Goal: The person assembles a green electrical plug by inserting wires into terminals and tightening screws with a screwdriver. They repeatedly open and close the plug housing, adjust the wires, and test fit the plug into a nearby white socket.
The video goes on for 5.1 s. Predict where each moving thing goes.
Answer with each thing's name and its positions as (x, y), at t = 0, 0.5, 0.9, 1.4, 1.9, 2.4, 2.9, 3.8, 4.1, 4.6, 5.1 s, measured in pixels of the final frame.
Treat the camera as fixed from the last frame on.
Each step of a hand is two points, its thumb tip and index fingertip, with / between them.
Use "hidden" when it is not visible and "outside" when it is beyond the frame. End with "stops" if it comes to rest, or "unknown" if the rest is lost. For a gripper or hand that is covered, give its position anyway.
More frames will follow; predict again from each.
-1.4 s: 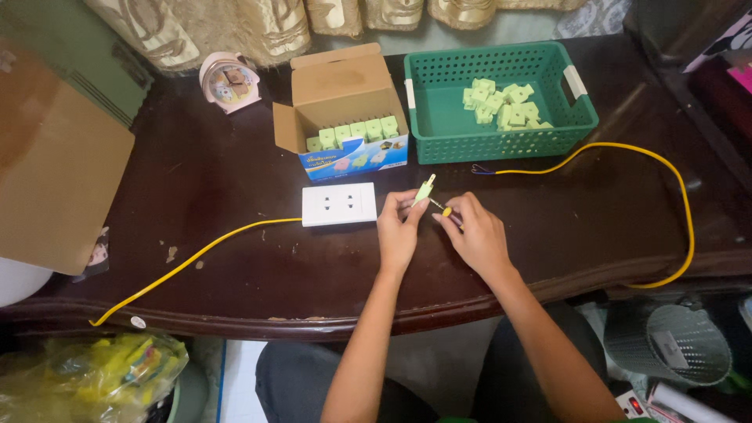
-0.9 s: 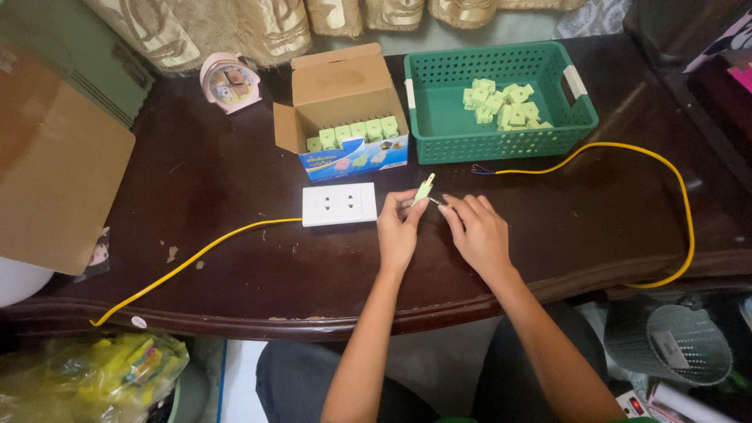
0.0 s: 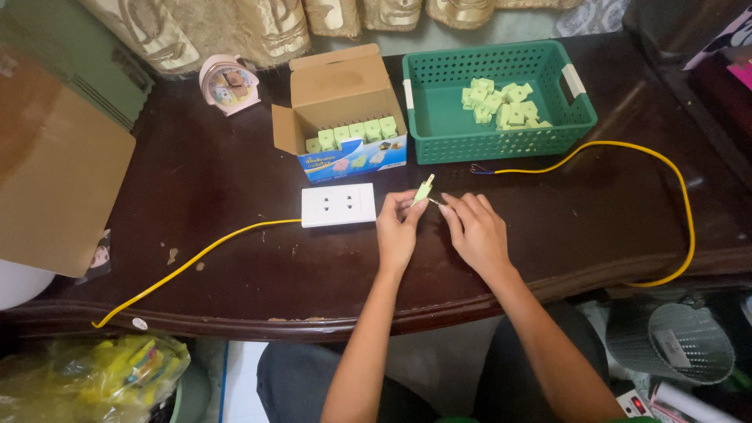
right hand: (441, 209)/(443, 202) (437, 221)/(451, 209) (438, 210)/(447, 207) (436, 223)/(451, 203) (441, 209)/(445, 206) (437, 220)/(451, 206) (438, 212)/(447, 206) (438, 216)/(446, 208) (444, 211)/(454, 225) (435, 218)/(449, 210) (440, 212)/(449, 217)

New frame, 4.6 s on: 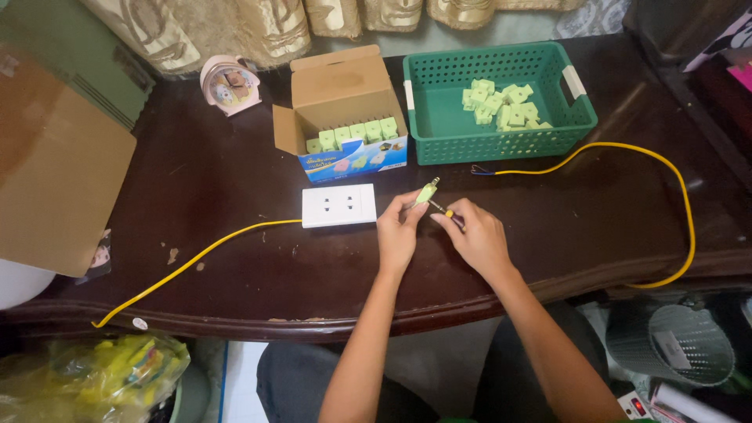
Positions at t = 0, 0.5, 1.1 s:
small screwdriver with yellow collar: (450, 214) (449, 217) (464, 195)
right hand: (436, 219)/(450, 211) (441, 213)/(450, 218) (454, 201)/(465, 192)

